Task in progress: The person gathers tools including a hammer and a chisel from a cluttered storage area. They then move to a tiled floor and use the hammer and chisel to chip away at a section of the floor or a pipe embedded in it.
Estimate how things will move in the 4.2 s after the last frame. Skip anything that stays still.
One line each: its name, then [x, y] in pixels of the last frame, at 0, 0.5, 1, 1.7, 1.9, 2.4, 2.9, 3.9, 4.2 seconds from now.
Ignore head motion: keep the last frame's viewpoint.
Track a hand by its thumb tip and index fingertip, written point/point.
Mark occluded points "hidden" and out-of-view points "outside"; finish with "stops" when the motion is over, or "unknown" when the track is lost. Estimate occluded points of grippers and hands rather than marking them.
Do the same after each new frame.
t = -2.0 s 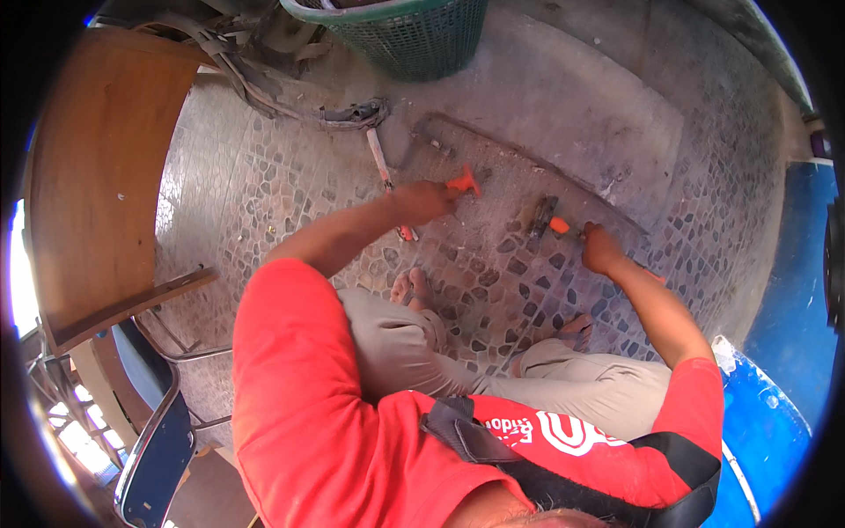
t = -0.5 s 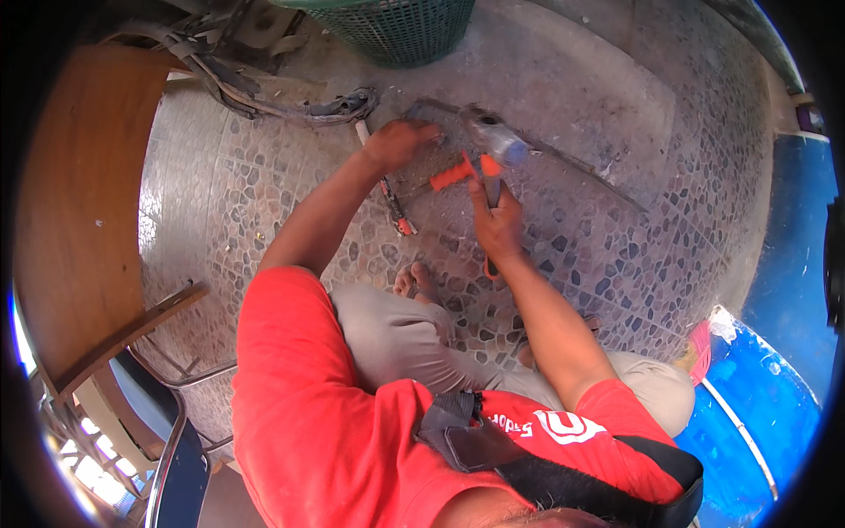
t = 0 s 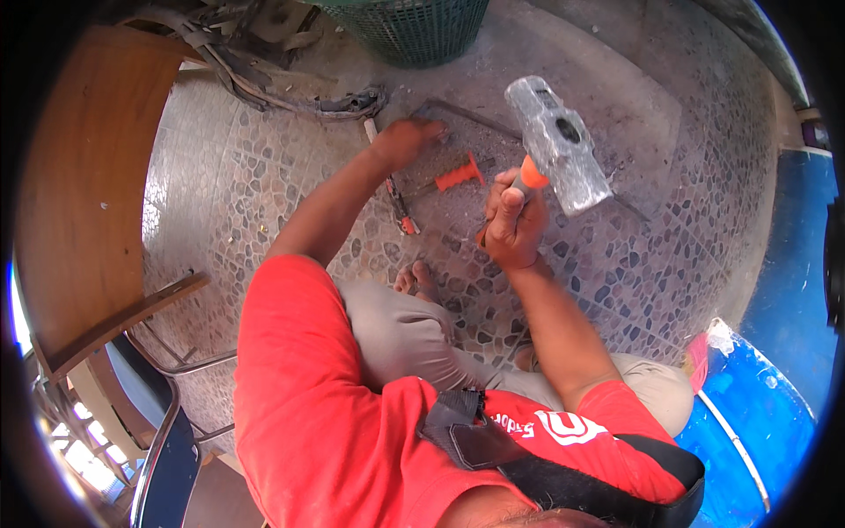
sledge hammer with orange and black handle: [526, 182] [509, 174] [504, 149] [530, 151] [478, 155] [480, 155] [524, 153] [523, 164] [513, 157]
small metal faucet fitting: [442, 135] [440, 132] [440, 131] [436, 129] [435, 127] [433, 121] stops
left hand: [433, 142]/[441, 131] [429, 138]/[438, 126] [430, 132]/[432, 124] [428, 132]/[431, 121] [432, 131]/[432, 122] [433, 133]/[432, 122] [424, 90]/[421, 78] [433, 120]/[427, 120] [433, 124]/[425, 121]
right hand: [508, 194]/[496, 179] [498, 186]/[490, 181] [496, 164]/[494, 166] [510, 160]/[499, 159] [480, 163]/[485, 169] [477, 166]/[486, 170] [515, 158]/[505, 174] [510, 168]/[507, 194] [503, 167]/[501, 183]

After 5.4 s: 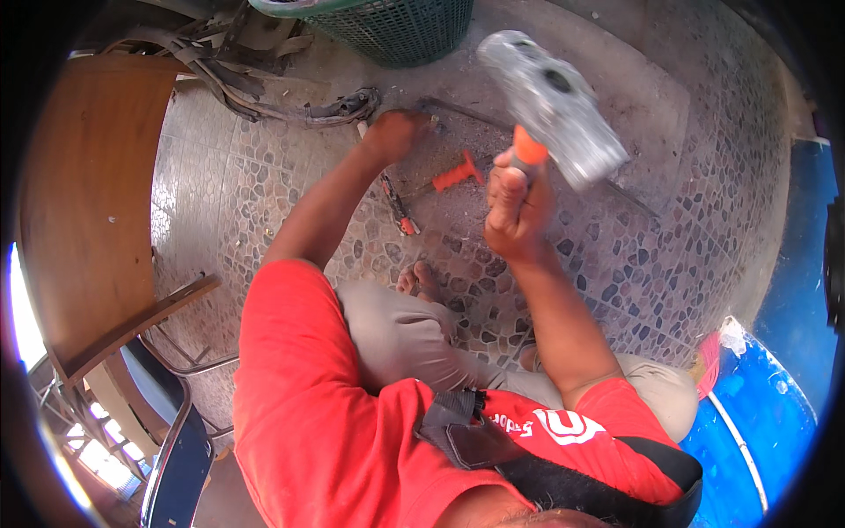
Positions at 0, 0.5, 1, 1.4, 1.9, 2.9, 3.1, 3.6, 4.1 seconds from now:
sledge hammer with orange and black handle: [524, 161] [523, 164] [516, 158] [480, 153] [481, 156] [491, 159] [487, 165] [472, 162] [472, 154]
right hand: [512, 175]/[498, 163] [513, 176]/[494, 171] [497, 171]/[491, 165] [474, 167]/[478, 172] [475, 168]/[480, 174] [483, 166]/[478, 175] [470, 167]/[475, 180] [466, 169]/[474, 172] [469, 161]/[477, 172]

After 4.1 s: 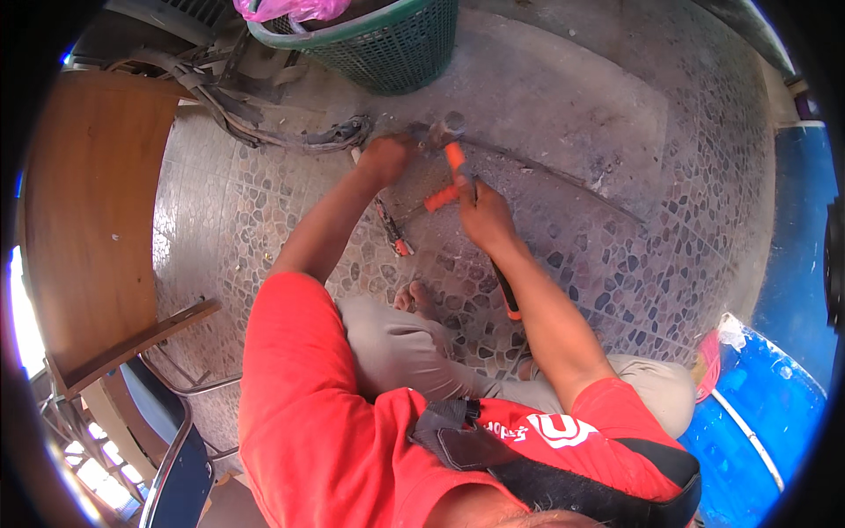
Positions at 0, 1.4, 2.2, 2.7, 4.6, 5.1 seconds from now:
sledge hammer with orange and black handle: [463, 173] [515, 216] [481, 173] [460, 179] [516, 200] [505, 169]
small metal faucet fitting: [419, 144] [481, 120] [423, 147] [419, 149] [453, 116] [433, 135]
left hand: [414, 152]/[413, 145] [467, 96]/[489, 116] [419, 161]/[420, 143] [419, 165]/[420, 144] [439, 100]/[457, 105] [430, 147]/[436, 123]
right hand: [460, 179]/[469, 190] [516, 210]/[504, 237] [476, 179]/[476, 192] [454, 183]/[460, 197] [516, 200]/[509, 222] [501, 174]/[492, 188]

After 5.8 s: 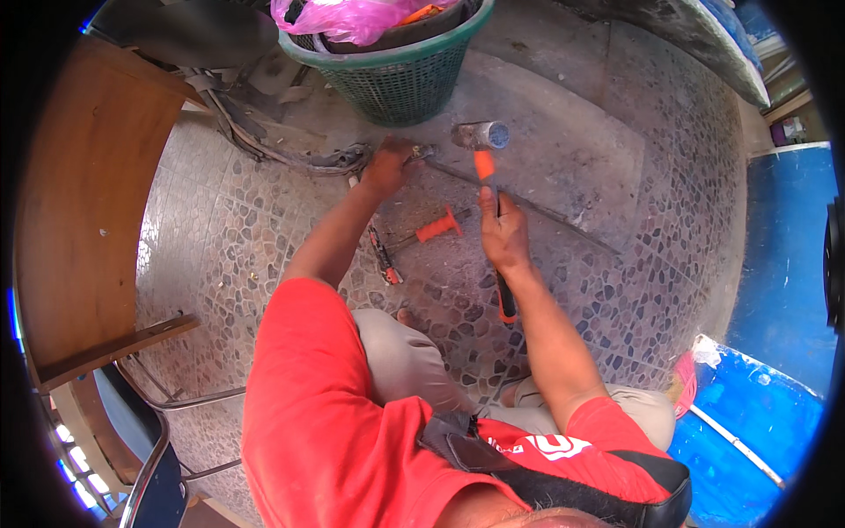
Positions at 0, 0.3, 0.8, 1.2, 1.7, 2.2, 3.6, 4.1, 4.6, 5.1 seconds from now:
sledge hammer with orange and black handle: [488, 185] [474, 180] [428, 172] [425, 180] [490, 208] [526, 221] [589, 205] [597, 204] [585, 232] [560, 217]
small metal faucet fitting: [420, 153] [418, 158] [416, 154] [414, 151] [412, 147] [429, 126] [533, 160] [522, 145] [489, 108] [483, 117]
thin metal pin with brass head: hidden hidden hidden hidden hidden hidden [498, 152] [476, 129] [450, 105] [438, 102]
left hand: [421, 165]/[421, 145] [419, 169]/[418, 148] [412, 169]/[419, 143] [409, 170]/[417, 145] [421, 152]/[415, 143] [410, 112]/[440, 124] [521, 143]/[538, 167] [503, 120]/[525, 153] [463, 83]/[497, 116] [471, 98]/[497, 110]
right hand: [486, 189]/[483, 206] [468, 186]/[470, 196] [430, 187]/[449, 192] [430, 194]/[453, 199] [489, 210]/[490, 231] [528, 219]/[506, 238] [538, 186]/[531, 186] [552, 183]/[542, 189] [559, 216]/[529, 230] [546, 201]/[518, 218]

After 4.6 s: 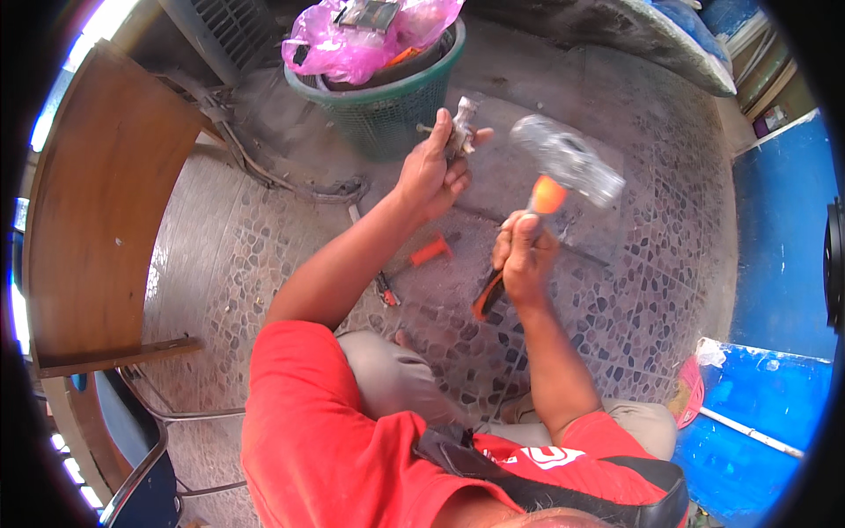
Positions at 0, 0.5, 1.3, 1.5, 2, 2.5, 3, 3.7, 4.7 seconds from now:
sledge hammer with orange and black handle: [539, 211] [526, 214] [531, 244] [530, 251] [505, 248] stops
small metal faucet fitting: [461, 129] [457, 138] [492, 193] [488, 200] [486, 200] [407, 187] [420, 197] [409, 189] [402, 179]
thin metal pin with brass head: [428, 129] [419, 128] [484, 198] [483, 201] [493, 182] [506, 158] [516, 193] [506, 205] [395, 186]
left hand: [437, 110]/[468, 135] [444, 121]/[470, 132] [497, 205]/[497, 182] [494, 208]/[494, 185] [480, 208]/[488, 186] [416, 204]/[410, 178] [423, 209]/[423, 184] [412, 200]/[410, 179] [413, 182]/[412, 179]
right hand: [526, 212]/[503, 231] [519, 207]/[498, 227] [520, 241]/[513, 260] [515, 250]/[531, 267] [487, 196]/[500, 213] [529, 172]/[536, 196] [510, 196]/[507, 190] [497, 208]/[498, 203] [488, 203]/[506, 195]

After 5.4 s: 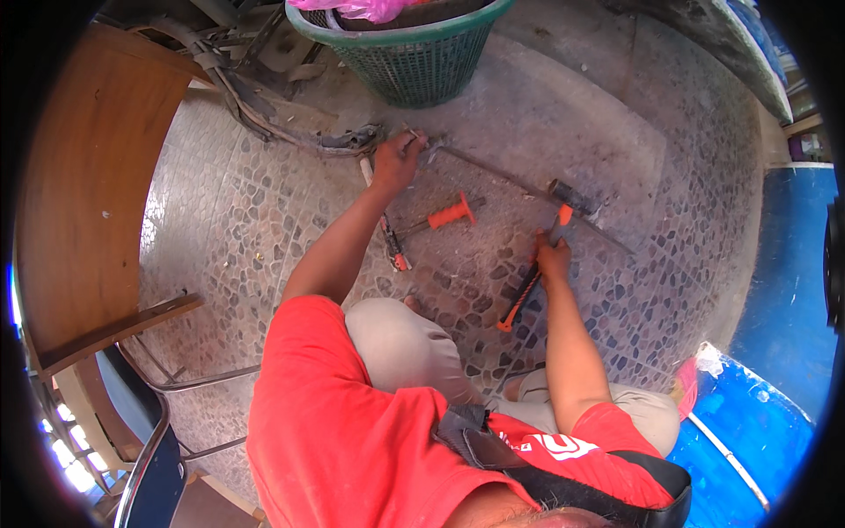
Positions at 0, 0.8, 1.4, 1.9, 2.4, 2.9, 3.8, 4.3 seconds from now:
sledge hammer with orange and black handle: [557, 230] [510, 186] [428, 177] [458, 166] [451, 175] [404, 180] [382, 171] [374, 134]
right hand: [539, 228]/[541, 238] [503, 192]/[513, 185] [467, 190]/[469, 158] [502, 174]/[512, 148] [486, 181]/[495, 156] [480, 182]/[488, 149] [482, 179]/[492, 146] [475, 169]/[481, 137]

